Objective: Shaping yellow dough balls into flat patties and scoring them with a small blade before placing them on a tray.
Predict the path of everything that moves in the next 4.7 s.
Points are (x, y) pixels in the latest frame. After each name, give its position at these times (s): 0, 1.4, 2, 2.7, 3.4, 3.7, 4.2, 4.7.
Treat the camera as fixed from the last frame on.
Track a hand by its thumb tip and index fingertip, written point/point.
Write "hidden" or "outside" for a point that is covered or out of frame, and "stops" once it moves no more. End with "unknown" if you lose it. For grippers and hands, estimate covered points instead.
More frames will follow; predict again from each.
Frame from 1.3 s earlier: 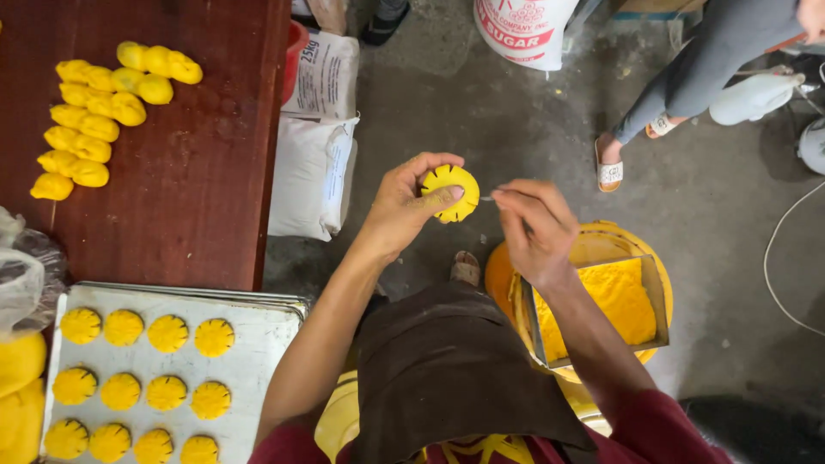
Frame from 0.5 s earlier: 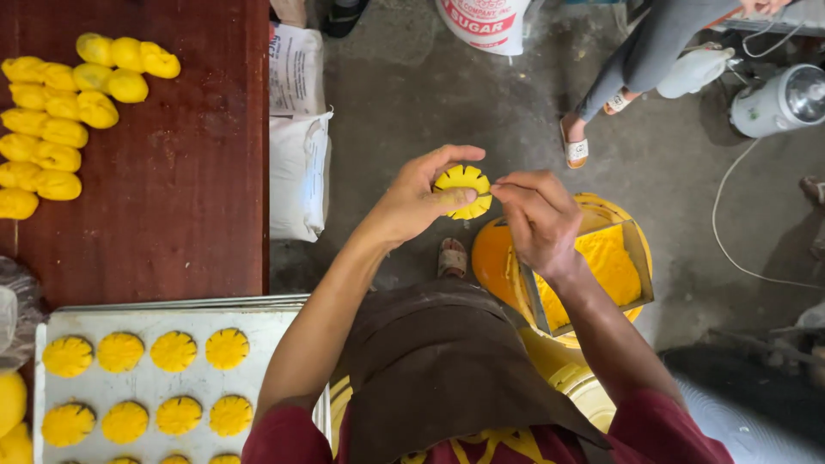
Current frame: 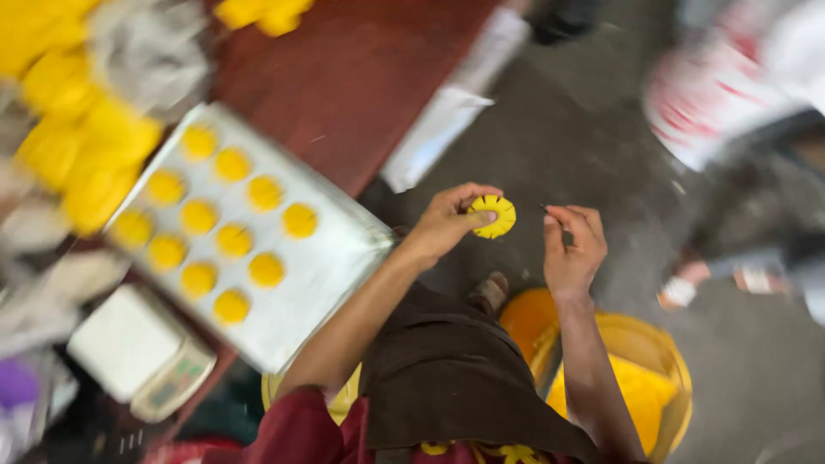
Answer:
scored yellow dough patty: (491, 215) (541, 383) (467, 459) outside outside outside hidden hidden
small metal blade: (544, 208) (394, 118) stops
left hand: (491, 216)/(498, 196) (538, 366)/(552, 353) (558, 415)/(602, 420) (590, 407)/(609, 409) (553, 399)/(570, 404) (575, 384)/(599, 380) (600, 361)/(623, 342) (609, 409)/(618, 384)
right hand: (544, 216)/(543, 207) (551, 393)/(550, 381) outside/(474, 457) outside/(541, 463) outside outside (576, 367)/(607, 379) (561, 376)/(577, 376)

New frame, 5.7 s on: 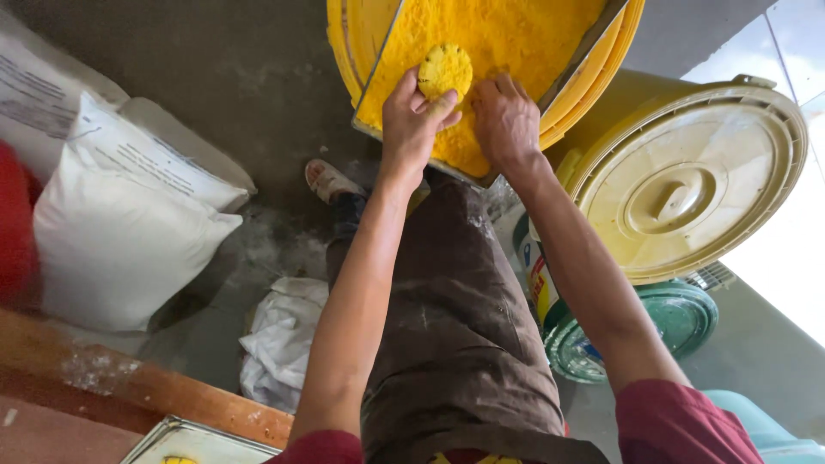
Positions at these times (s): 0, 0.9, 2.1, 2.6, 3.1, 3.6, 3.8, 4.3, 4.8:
scored yellow dough patty: (445, 72) (520, 115) (503, 157) (496, 112) (144, 375) outside outside outside outside
left hand: (449, 85)/(444, 63) (503, 100)/(495, 90) (472, 114)/(489, 97) (501, 55)/(514, 47) (158, 326)/(154, 296) outside outside outside (274, 380)/(263, 372)
right hand: (477, 102)/(477, 92) (542, 118)/(549, 90) (521, 151)/(502, 120) (544, 90)/(520, 95) (144, 356)/(140, 346) outside outside (259, 461)/(258, 447) (198, 429)/(190, 410)

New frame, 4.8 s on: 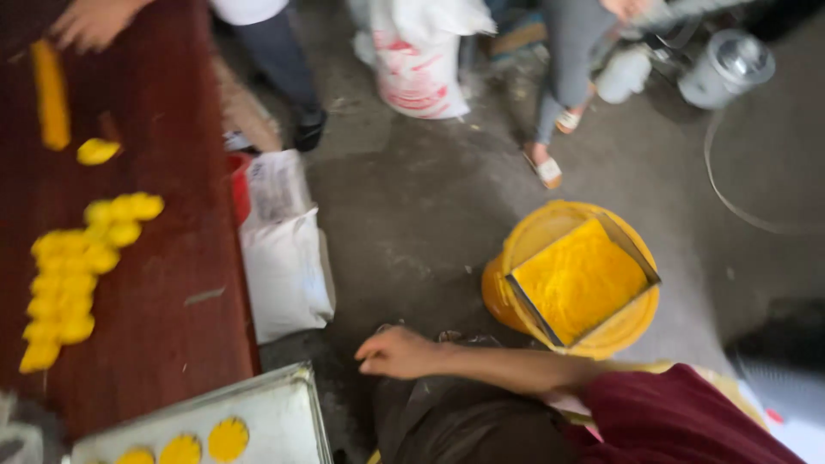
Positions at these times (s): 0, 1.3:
left hand: (304, 457)/(299, 442) (294, 255)/(279, 247)
right hand: (365, 368)/(359, 357) (469, 246)/(472, 234)

